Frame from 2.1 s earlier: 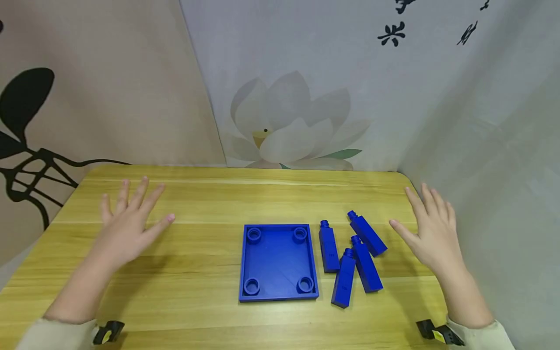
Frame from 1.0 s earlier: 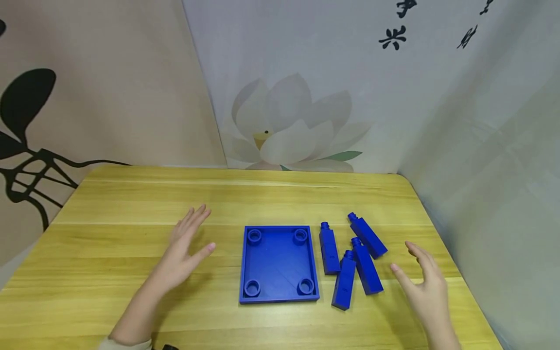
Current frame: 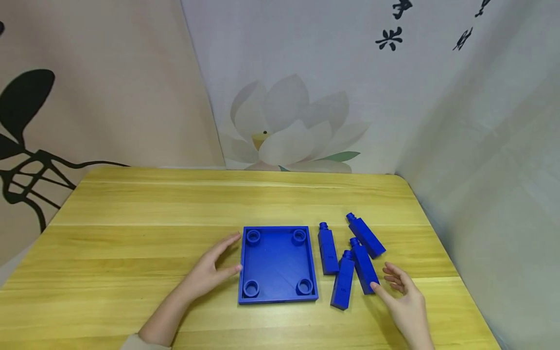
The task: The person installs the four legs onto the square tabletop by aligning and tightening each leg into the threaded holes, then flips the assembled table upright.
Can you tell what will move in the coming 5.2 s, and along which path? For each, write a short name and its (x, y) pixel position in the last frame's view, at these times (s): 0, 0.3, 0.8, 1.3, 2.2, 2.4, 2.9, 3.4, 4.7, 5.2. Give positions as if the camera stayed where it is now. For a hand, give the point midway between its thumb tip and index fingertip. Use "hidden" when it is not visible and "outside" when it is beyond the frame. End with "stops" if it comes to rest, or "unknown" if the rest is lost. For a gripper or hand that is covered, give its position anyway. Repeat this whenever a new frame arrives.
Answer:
blue plastic table leg: (365, 267) (365, 267) (366, 268) (367, 266) (375, 266) (379, 265) (384, 262) (376, 244) (333, 215) (317, 216)
right hand: (372, 271) (367, 274) (363, 278) (368, 280) (382, 273) (386, 272) (392, 263) (382, 240) (332, 205) (313, 205)

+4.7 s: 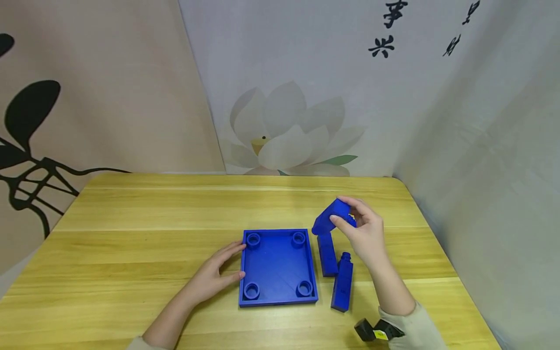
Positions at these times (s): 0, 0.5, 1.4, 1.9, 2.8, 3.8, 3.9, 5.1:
blue plastic table leg: (331, 217) (315, 218) (306, 225) stops
right hand: (330, 207) (311, 207) (300, 213) (300, 214) stops

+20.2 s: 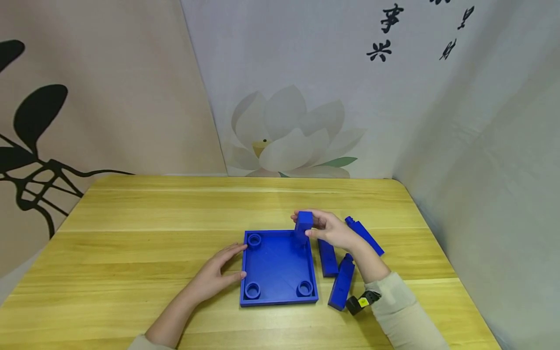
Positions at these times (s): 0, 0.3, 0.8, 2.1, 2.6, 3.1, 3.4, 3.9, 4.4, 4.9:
blue plastic table leg: (303, 227) (303, 228) (302, 227) (303, 227) (303, 227) (303, 227) (303, 227) (301, 227) (291, 223) (280, 218)
blue square tabletop: (279, 267) (279, 267) (279, 267) (279, 267) (279, 267) (279, 267) (279, 267) (277, 267) (271, 267) (266, 265)
right hand: (294, 222) (294, 222) (294, 221) (303, 250) (299, 267) (298, 276) (300, 278) unknown

